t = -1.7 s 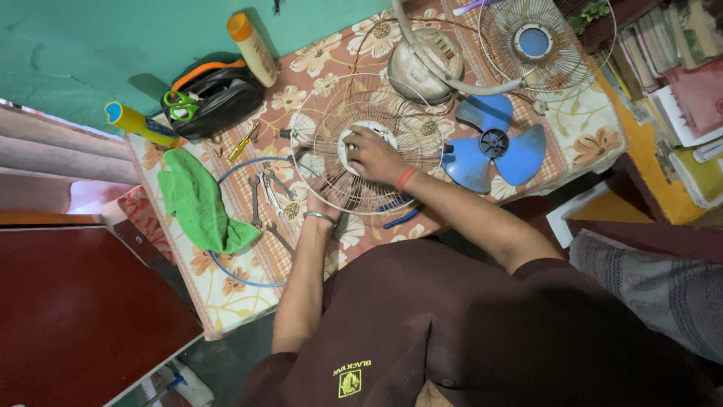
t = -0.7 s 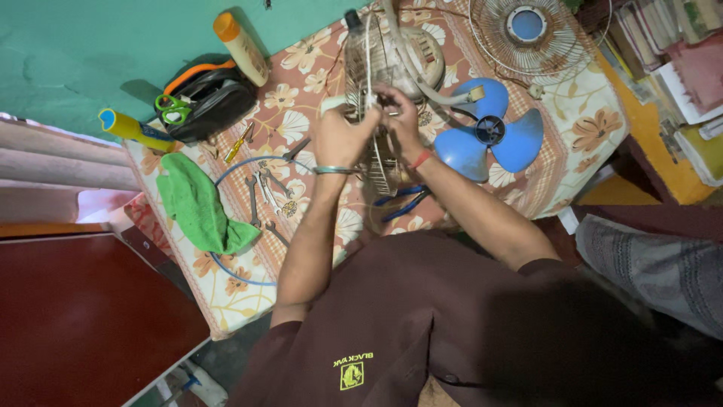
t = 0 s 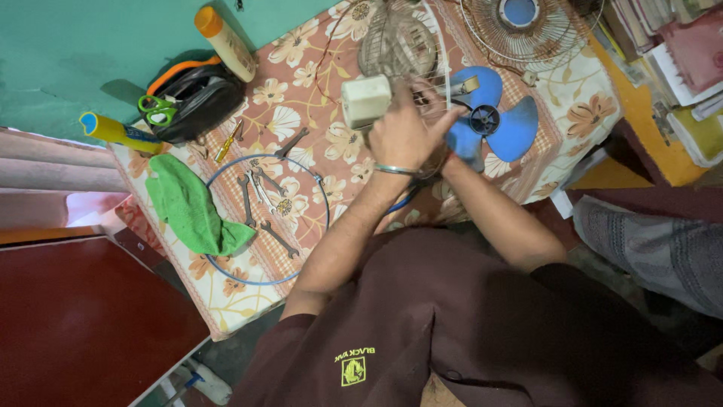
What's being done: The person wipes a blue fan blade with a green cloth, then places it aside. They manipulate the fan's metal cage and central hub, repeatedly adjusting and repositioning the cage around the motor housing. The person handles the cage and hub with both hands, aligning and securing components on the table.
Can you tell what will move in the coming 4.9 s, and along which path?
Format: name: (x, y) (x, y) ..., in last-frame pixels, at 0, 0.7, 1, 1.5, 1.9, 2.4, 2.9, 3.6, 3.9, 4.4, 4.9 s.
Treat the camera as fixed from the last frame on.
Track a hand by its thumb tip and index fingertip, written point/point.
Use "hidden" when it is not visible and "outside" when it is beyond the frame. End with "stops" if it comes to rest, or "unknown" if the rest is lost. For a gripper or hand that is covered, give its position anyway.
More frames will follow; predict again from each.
wire fan cage with white motor housing: (404, 97) (409, 101) (408, 102) (405, 102) (404, 101) (402, 100) (400, 100) (397, 100) (397, 100) (398, 92) (394, 86)
left hand: (457, 109)/(401, 87) (395, 104)/(394, 97) (399, 106)/(400, 96) (394, 103)/(391, 93) (393, 103)/(388, 90) (394, 100)/(385, 89) (390, 105)/(384, 94) (384, 105)/(378, 94) (385, 107)/(382, 97) (385, 107)/(380, 94) (381, 104)/(377, 91)
right hand: (420, 98)/(407, 87) (413, 94)/(413, 89) (412, 99)/(412, 95) (406, 101)/(404, 97) (402, 100)/(401, 95) (399, 100)/(400, 94) (398, 103)/(399, 94) (392, 104)/(397, 95) (395, 103)/(396, 95) (393, 102)/(396, 91) (390, 98)/(397, 70)

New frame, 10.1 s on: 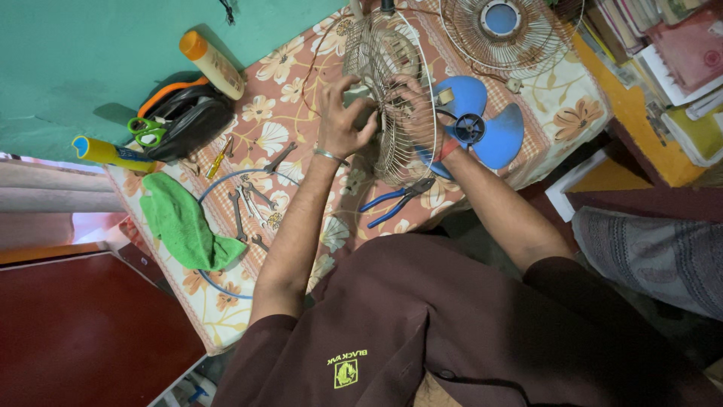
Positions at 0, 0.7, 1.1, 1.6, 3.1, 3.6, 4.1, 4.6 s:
wire fan cage with white motor housing: (386, 104) (384, 104) (383, 104) (383, 103) (377, 100) (350, 109) (311, 133) (294, 127)
left hand: (372, 117)/(369, 105) (370, 113)/(367, 104) (372, 113)/(367, 104) (372, 113)/(369, 103) (365, 111)/(360, 103) (307, 104)/(311, 99) (272, 155)/(280, 142) (208, 193)/(211, 189)
right hand: (385, 111)/(387, 102) (386, 110)/(387, 101) (384, 110)/(386, 102) (385, 109)/(387, 101) (409, 112)/(405, 104) (454, 127)/(443, 127) (416, 138)/(406, 142) (260, 163)/(250, 170)

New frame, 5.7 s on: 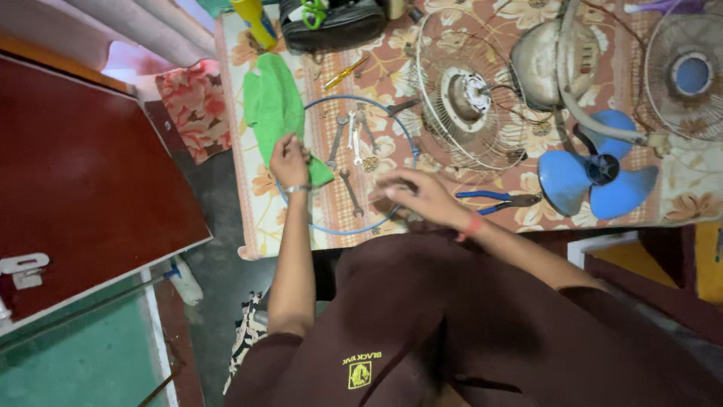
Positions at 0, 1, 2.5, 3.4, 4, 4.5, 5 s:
wire fan cage with white motor housing: (467, 94) (480, 113) (502, 96) (482, 103) (484, 102) (477, 108) (465, 99)
left hand: (296, 141)/(297, 136) (516, 161)/(495, 113) (538, 158)/(517, 116) (536, 152)/(524, 142) (533, 147)/(539, 147) (521, 144)/(531, 137) (512, 135)/(531, 133)
right hand: (393, 190)/(385, 178) (559, 196)/(558, 175) (679, 195)/(642, 180) (667, 181)/(674, 182) (574, 167)/(609, 148) (554, 141)/(578, 131) (555, 128)/(571, 117)

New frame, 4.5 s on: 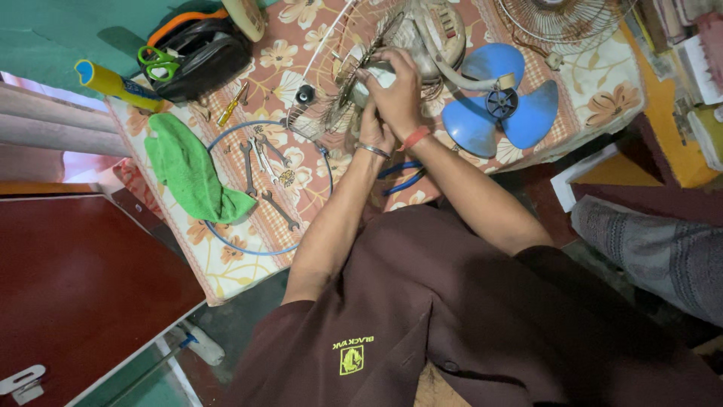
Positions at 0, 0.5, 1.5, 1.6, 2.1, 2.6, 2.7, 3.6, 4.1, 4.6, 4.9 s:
wire fan cage with white motor housing: (352, 75) (338, 71) (350, 74) (354, 74) (356, 98) (377, 89) (378, 88) (369, 91) (359, 84) (345, 90) (345, 90)
left hand: (373, 90)/(386, 80) (363, 85)/(383, 76) (380, 95)/(385, 88) (380, 102)/(381, 94) (358, 88)/(368, 80) (335, 89)/(348, 85) (326, 89)/(338, 86) (298, 110)/(291, 106) (222, 145)/(219, 138) (227, 141)/(225, 140) (231, 141)/(229, 138)
right hand: (362, 73)/(376, 56) (359, 62)/(366, 46) (445, 70)/(447, 60) (463, 71)/(449, 69) (483, 77)/(439, 80) (463, 104)/(452, 81) (465, 103)/(455, 79) (444, 108)/(437, 82) (443, 97)/(437, 83) (465, 94)/(473, 86) (419, 122)/(426, 112)

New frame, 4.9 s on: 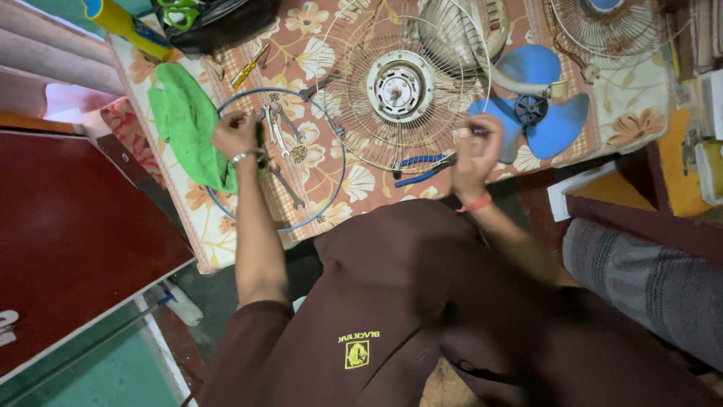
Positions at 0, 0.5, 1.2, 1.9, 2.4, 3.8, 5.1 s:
wire fan cage with white motor housing: (400, 86) (400, 86) (401, 91) (409, 84) (418, 79) (417, 69) (432, 73)
left hand: (247, 117)/(245, 113) (382, 155)/(384, 144) (411, 75)/(410, 72) (425, 68)/(419, 64) (429, 65)/(416, 59) (432, 89)/(433, 56) (442, 93)/(444, 59)
right hand: (460, 130)/(468, 121) (407, 145)/(396, 143) (472, 113)/(472, 98) (445, 75)/(439, 67) (436, 65)/(428, 57) (435, 60)/(427, 56) (450, 46)/(439, 42)

